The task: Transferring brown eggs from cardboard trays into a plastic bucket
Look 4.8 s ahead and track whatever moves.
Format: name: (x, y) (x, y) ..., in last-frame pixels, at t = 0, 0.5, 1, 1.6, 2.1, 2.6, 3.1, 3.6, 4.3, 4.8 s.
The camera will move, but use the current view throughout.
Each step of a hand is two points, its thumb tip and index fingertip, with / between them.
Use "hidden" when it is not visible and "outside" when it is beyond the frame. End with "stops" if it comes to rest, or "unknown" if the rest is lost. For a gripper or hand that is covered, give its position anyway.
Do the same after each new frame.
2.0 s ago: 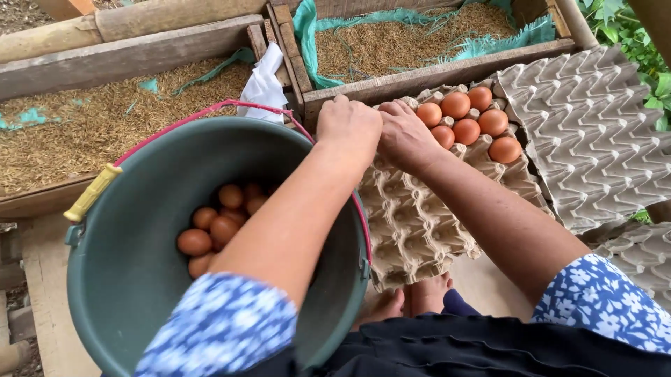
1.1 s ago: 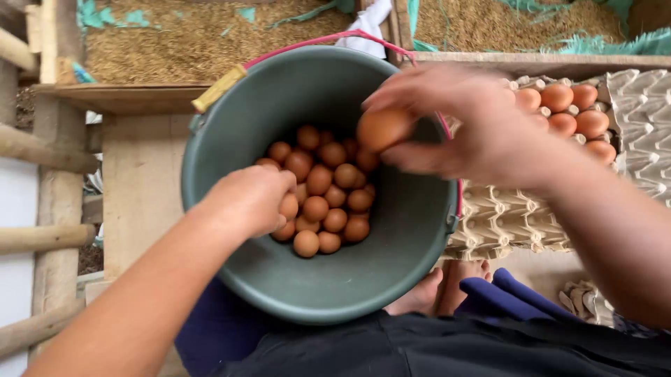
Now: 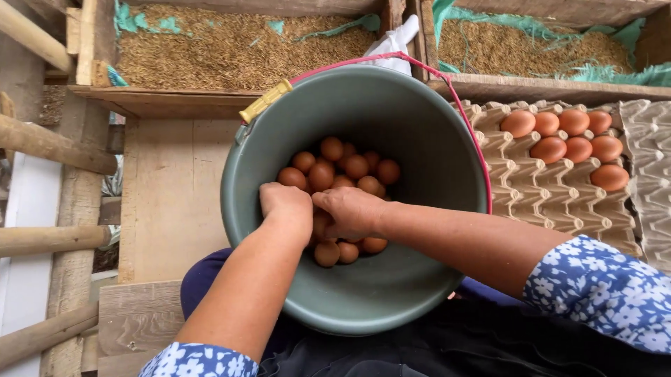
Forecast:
brown egg: (518, 124) (518, 124) (518, 124) (533, 123) (559, 121) hidden hidden hidden hidden hidden
brown egg: (548, 150) (548, 150) (548, 150) (558, 156) outside hidden hidden hidden hidden hidden
brown egg: (545, 124) (545, 124) (545, 124) (545, 124) (545, 124) (545, 124) (545, 124) (545, 124) (545, 124) (560, 134)
brown egg: (578, 149) (578, 149) (578, 149) (578, 149) (578, 149) (578, 149) (578, 149) (578, 149) (578, 149) (597, 160)
left hand: (288, 208)/(290, 215) (288, 215)/(293, 212) (412, 187)/(403, 188) (529, 130)/(534, 118) (556, 147)/(597, 93) (363, 232)/(369, 220) (357, 214)/(362, 209) (372, 247)/(380, 227) (409, 244)/(407, 233) (579, 142)/(585, 130)
right hand: (329, 234)/(322, 211) (324, 243)/(318, 226) (604, 115)/(613, 101) (568, 167)/(574, 141) (666, 122)/outside (402, 198)/(395, 197) (398, 193)/(399, 199) (406, 180)/(412, 168) (653, 135)/(655, 119) (620, 176)/(619, 151)

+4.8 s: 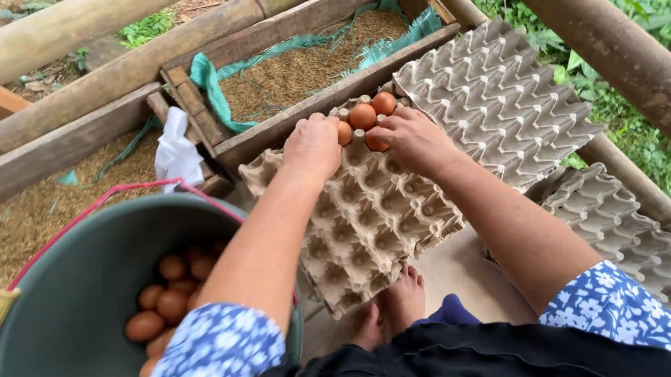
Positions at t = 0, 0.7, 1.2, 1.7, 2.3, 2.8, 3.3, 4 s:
brown egg: (342, 132) (291, 121) (246, 347) hidden hidden hidden hidden hidden
brown egg: (377, 139) (385, 121) (216, 292) hidden hidden hidden hidden hidden
brown egg: (362, 116) (362, 116) (362, 116) (362, 116) (362, 116) (362, 116) (377, 120) (125, 325)
brown egg: (408, 140) (408, 140) (408, 140) (408, 140) (408, 140) (408, 140) (426, 150) (227, 302)
left hand: (332, 145)/(332, 132) (274, 147)/(266, 114) (196, 338)/(199, 351) (222, 363)/(230, 358) (226, 362)/(226, 341) (319, 187)/(320, 165) (374, 124)/(373, 111) (103, 370)/(93, 325)
right hand: (390, 149)/(372, 132) (376, 109)/(384, 130) (218, 327)/(179, 306) (218, 306)/(220, 310) (208, 323)/(187, 316) (409, 140)/(409, 119) (446, 157)/(421, 137) (227, 344)/(159, 333)

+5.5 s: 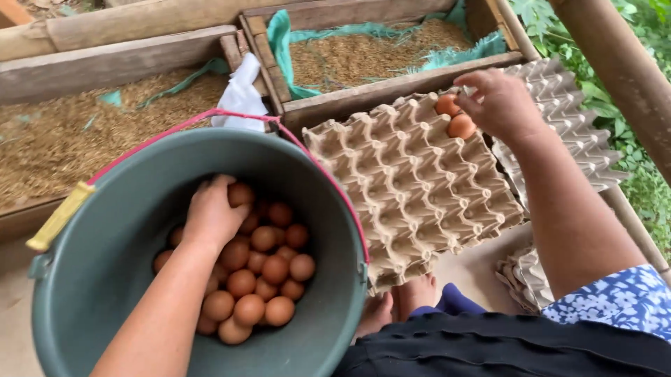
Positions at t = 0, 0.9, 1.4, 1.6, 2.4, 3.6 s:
brown egg: (461, 127) (282, 150) hidden hidden hidden hidden
left hand: (242, 208)/(234, 184) (131, 214)/(126, 203) (125, 218)/(122, 208) (132, 218)/(131, 210) (171, 213)/(170, 203) (171, 227)/(180, 225)
right hand: (458, 101)/(458, 84) (273, 181)/(251, 134) (203, 234)/(192, 219) (205, 233)/(191, 217) (444, 111)/(445, 105) (241, 238)/(230, 231)

